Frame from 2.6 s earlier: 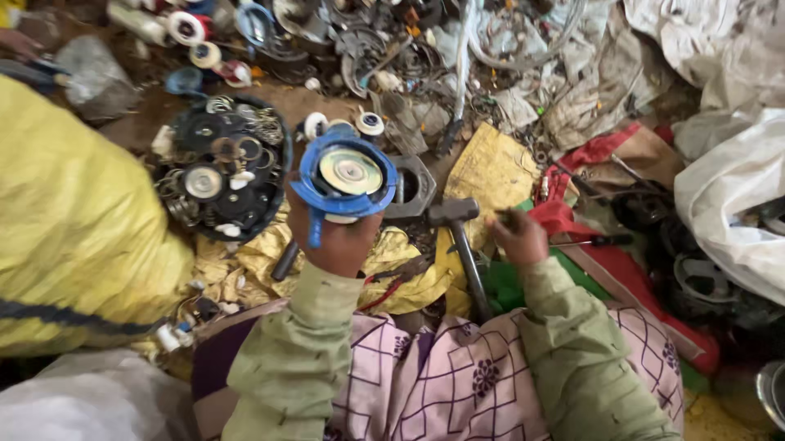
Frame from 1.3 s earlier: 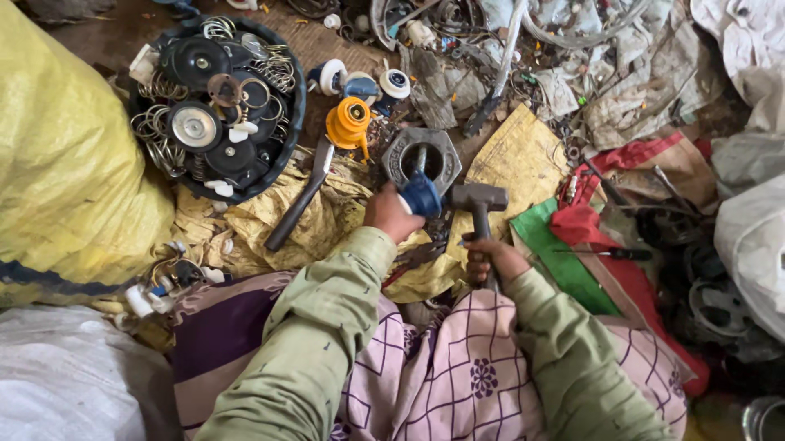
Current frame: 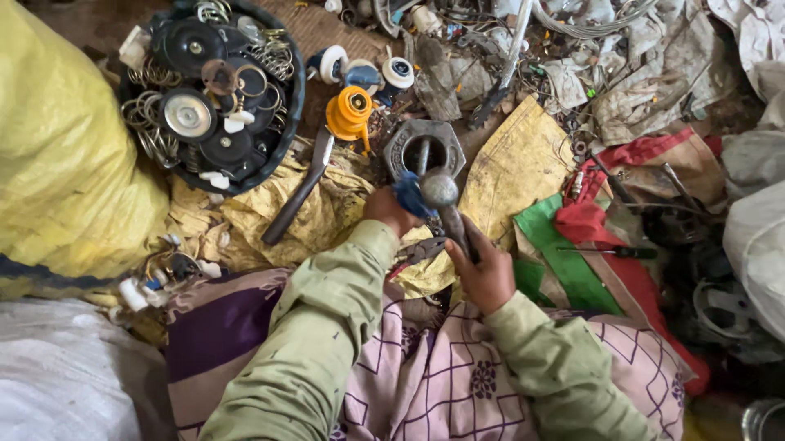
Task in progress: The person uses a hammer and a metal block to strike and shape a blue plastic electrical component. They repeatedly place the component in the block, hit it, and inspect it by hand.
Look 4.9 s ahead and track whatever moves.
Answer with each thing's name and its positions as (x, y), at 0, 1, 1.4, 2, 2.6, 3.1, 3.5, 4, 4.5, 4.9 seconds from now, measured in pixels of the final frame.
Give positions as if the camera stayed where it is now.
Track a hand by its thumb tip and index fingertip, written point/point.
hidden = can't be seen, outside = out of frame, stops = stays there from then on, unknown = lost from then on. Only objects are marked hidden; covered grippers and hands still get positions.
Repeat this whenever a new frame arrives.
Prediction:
blue regulator-like component with white knob: (411, 195) (429, 193) (430, 205) (435, 205) (434, 185) (422, 217) (424, 212) (426, 193) (403, 182) (407, 184)
metal hammer: (448, 211) (562, 224) (513, 201) (496, 198) (504, 220) stops
left hand: (424, 213)/(412, 203) (427, 213)/(413, 203) (423, 220)/(411, 210) (429, 225)/(417, 210) (410, 187)/(417, 160) (397, 202)/(399, 168) (446, 234)/(402, 232) (418, 226)/(415, 194) (396, 212)/(383, 180) (408, 213)/(388, 181)
right hand: (451, 244)/(465, 215) (517, 263)/(522, 243) (502, 251)/(505, 223) (492, 236)/(499, 211) (484, 222)/(490, 233) stops

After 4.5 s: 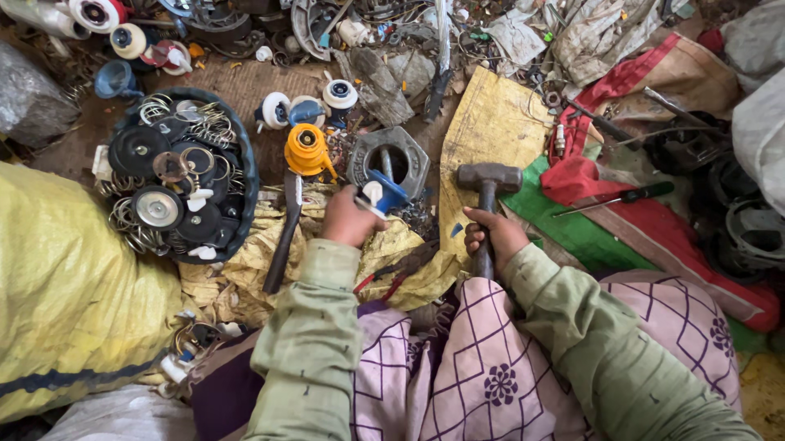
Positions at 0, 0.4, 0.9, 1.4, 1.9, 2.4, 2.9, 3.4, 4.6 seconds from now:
blue regulator-like component with white knob: (381, 195) (385, 196) (419, 217) (366, 166) (389, 173) (382, 188) (398, 197) (403, 191) (405, 190)
metal hammer: (487, 202) (487, 203) (483, 204) (484, 204) (483, 203) (483, 203) (482, 203) (431, 208) (510, 232)
left hand: (383, 226)/(363, 198) (394, 223)/(367, 199) (409, 229)/(396, 200) (387, 181)/(343, 159) (408, 198)/(372, 179) (390, 213)/(364, 194) (399, 214)/(384, 203) (404, 211)/(391, 202) (401, 201)/(388, 196)
right hand: (468, 210)/(475, 215) (468, 210)/(476, 216) (475, 210)/(479, 210) (473, 210)/(480, 213) (473, 209)/(480, 214) (471, 209)/(479, 213) (467, 213)/(477, 216) (459, 248)/(476, 225) (507, 254)/(502, 255)

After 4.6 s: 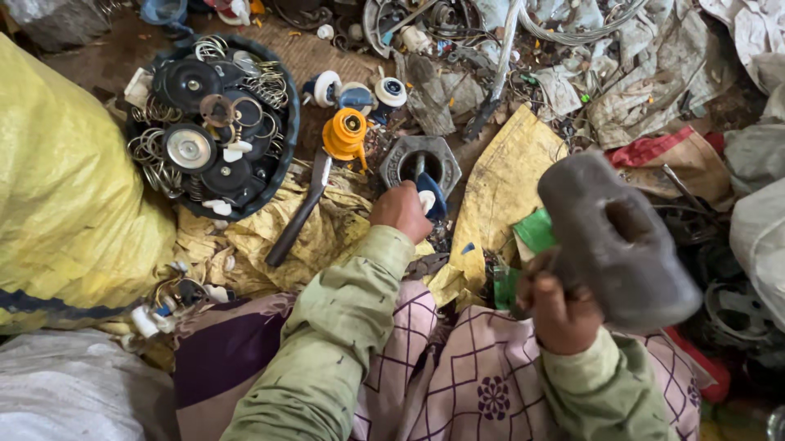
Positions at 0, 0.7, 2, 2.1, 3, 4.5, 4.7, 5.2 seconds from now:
blue regulator-like component with white knob: (430, 198) (430, 202) (429, 163) (426, 163) (304, 264) (278, 229) (281, 240) (287, 270)
metal hammer: (607, 249) (511, 232) (533, 226) (525, 218) (440, 224) stops
left hand: (424, 208)/(413, 199) (420, 216)/(411, 204) (442, 191)/(425, 152) (442, 187)/(423, 150) (339, 280)/(314, 255) (292, 215)/(307, 227) (289, 219)/(301, 228) (307, 240)/(315, 254)
right hand: (542, 277)/(530, 278) (486, 259)/(492, 254) (529, 228)/(524, 232) (521, 228)/(519, 213) (489, 278)/(506, 274) (656, 384)/(657, 363) outside (651, 440)/outside

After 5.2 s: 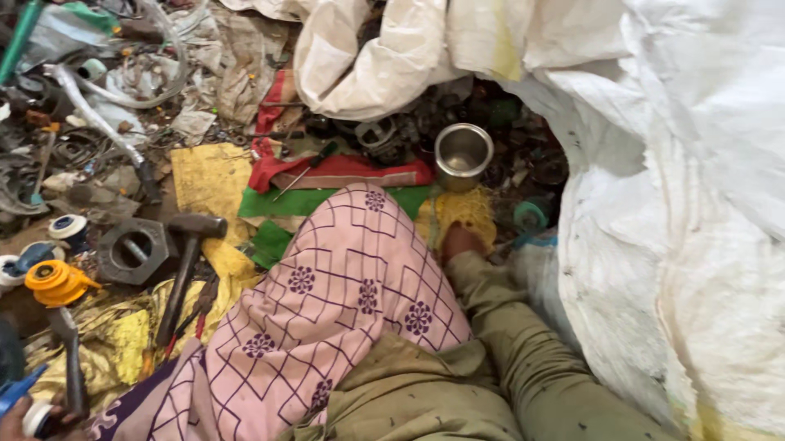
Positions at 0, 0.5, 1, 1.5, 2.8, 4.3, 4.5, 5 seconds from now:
blue regulator-like component with white knob: (22, 402) (3, 382) (33, 388) (60, 382) (51, 365) (163, 299) (167, 300) (159, 300)
left hand: (16, 369)/(43, 371) (17, 353)/(42, 351) (56, 350)/(88, 352) (77, 370)/(92, 370) (62, 347)/(55, 350) (140, 289)/(171, 288) (132, 295)/(164, 295) (137, 298)/(163, 298)
right hand: (444, 236)/(458, 221) (421, 253)/(430, 234) (420, 234)/(431, 231) outside (61, 258)/(66, 247) (168, 282)/(154, 263) (165, 314)/(153, 287) (169, 320)/(169, 301)

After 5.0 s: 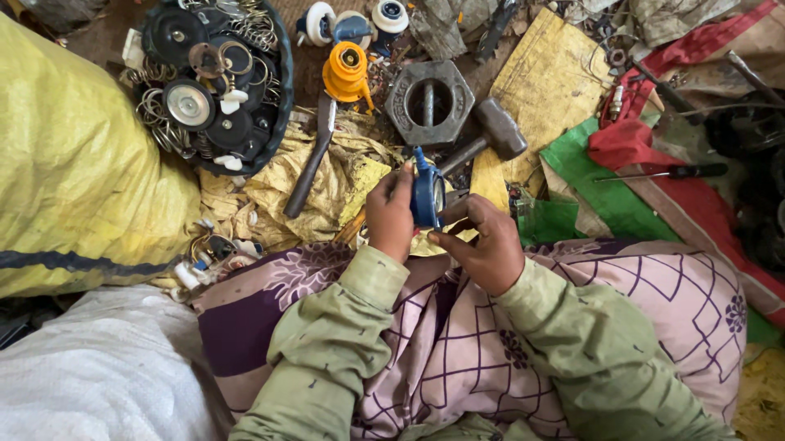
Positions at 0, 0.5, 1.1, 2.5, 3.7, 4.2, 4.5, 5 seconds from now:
blue regulator-like component with white knob: (427, 196) (437, 216) (446, 221) (444, 222) (441, 221) (443, 225) (443, 231) (443, 238)
left hand: (406, 169)/(417, 179) (417, 184)/(428, 183) (441, 191)/(448, 197) (435, 190)/(442, 196) (434, 194)/(442, 201) (437, 200)/(451, 197) (437, 191)/(453, 199) (443, 198)/(458, 204)
right hand: (432, 239)/(447, 222) (463, 221)/(468, 203) (471, 207)/(462, 227) (470, 220)/(469, 212) (454, 238)/(459, 226) (460, 237)/(464, 223) (460, 259)/(457, 236) (457, 266)/(457, 232)

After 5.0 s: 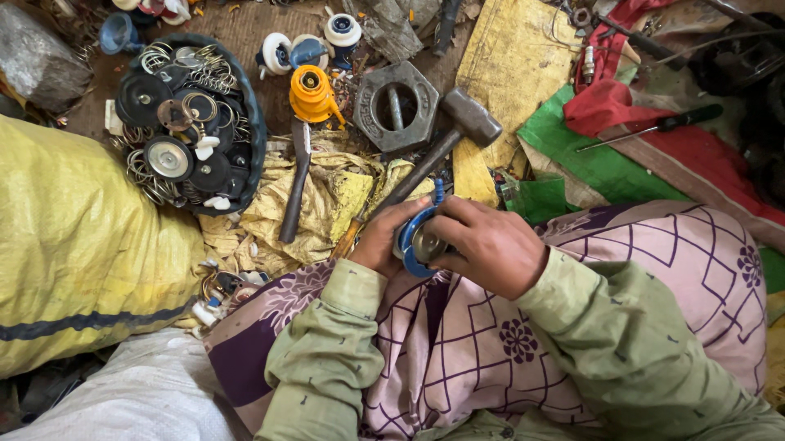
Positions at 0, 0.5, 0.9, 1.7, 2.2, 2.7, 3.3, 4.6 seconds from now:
blue regulator-like component with white knob: (423, 240) (415, 227) (429, 243) (418, 226) (434, 215) (348, 154) (362, 153) (384, 150)
metal hammer: (446, 142) (446, 142) (446, 142) (446, 142) (446, 142) (446, 142) (469, 143) (419, 120)
left hand: (419, 200)/(437, 203) (399, 188)/(421, 192) (423, 200)/(439, 212) (400, 195)/(421, 200) (453, 239)/(436, 188) (383, 166)/(358, 143) (391, 171)/(361, 140) (404, 169)/(378, 139)
right hand: (438, 267)/(430, 233) (431, 259)/(422, 245) (454, 212)/(461, 200) (436, 214)/(442, 199) (445, 191)/(454, 187) (463, 163)/(478, 157) (460, 130)/(450, 135) (430, 158)/(439, 121)

